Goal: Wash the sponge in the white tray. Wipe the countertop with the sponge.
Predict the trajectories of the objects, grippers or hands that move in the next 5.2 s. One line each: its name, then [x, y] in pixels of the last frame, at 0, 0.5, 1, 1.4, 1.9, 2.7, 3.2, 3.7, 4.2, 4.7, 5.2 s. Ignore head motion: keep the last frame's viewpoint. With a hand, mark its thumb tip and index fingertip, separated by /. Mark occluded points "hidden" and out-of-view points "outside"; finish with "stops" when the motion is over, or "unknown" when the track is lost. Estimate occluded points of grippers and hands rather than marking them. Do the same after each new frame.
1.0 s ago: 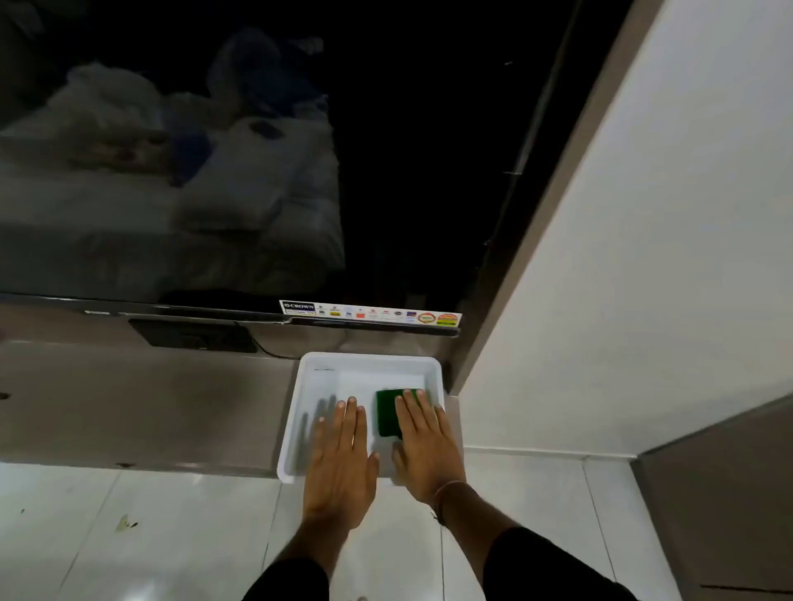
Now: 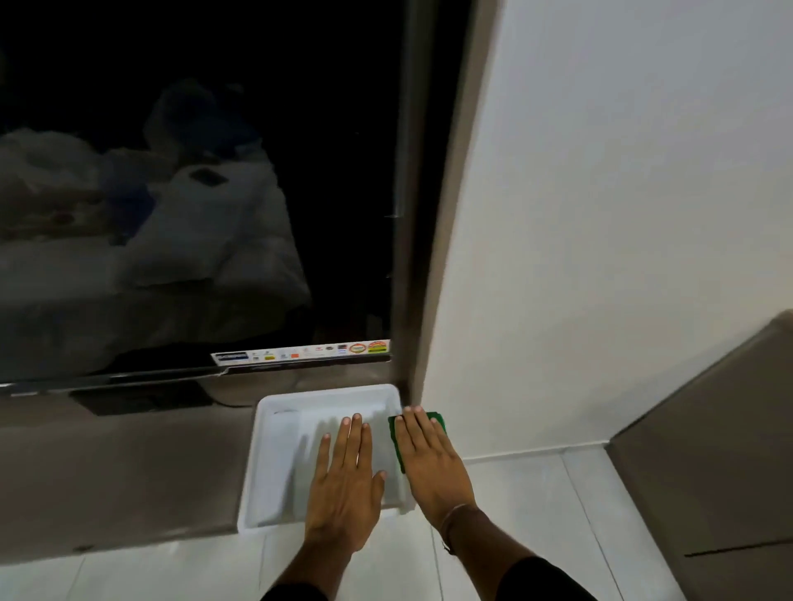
green sponge: [418, 441] [778, 552] outside outside outside outside outside outside outside outside outside
left hand: [390, 473]/[365, 439] [792, 574]/[747, 490] outside outside outside outside outside outside outside outside outside
right hand: [404, 465]/[402, 414] [785, 568]/outside outside outside outside outside outside outside outside outside outside

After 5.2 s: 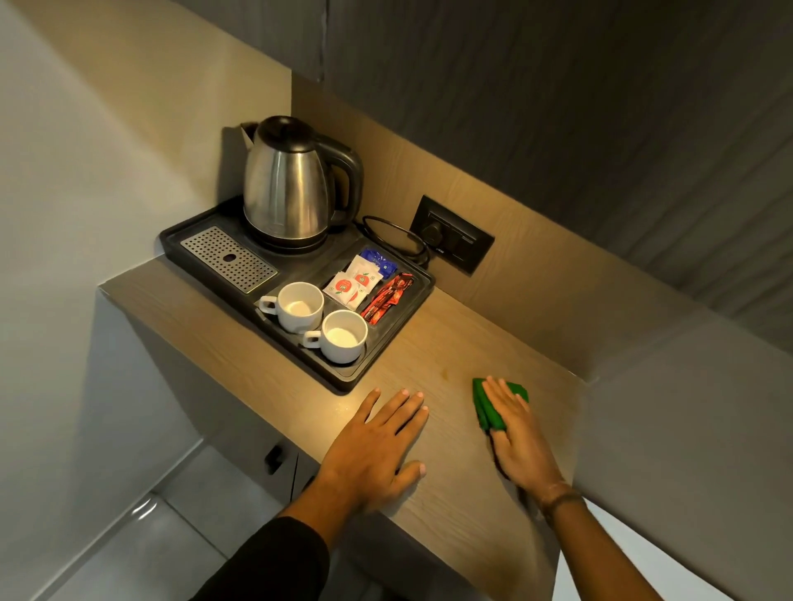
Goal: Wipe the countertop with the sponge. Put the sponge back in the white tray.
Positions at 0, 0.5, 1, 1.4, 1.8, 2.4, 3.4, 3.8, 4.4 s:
green sponge: [499, 404] [491, 414] [500, 447] [479, 492] [466, 521] [459, 524] hidden hidden hidden
left hand: [425, 458]/[426, 402] [425, 459]/[425, 404] [424, 459]/[424, 404] [422, 460]/[422, 406] [422, 463]/[421, 407] [393, 500]/[388, 431] unknown
right hand: [500, 429]/[488, 381] [496, 429]/[481, 382] [505, 474]/[492, 418] [478, 528]/[473, 460] [455, 559]/[458, 486] [445, 549]/[450, 483] unknown

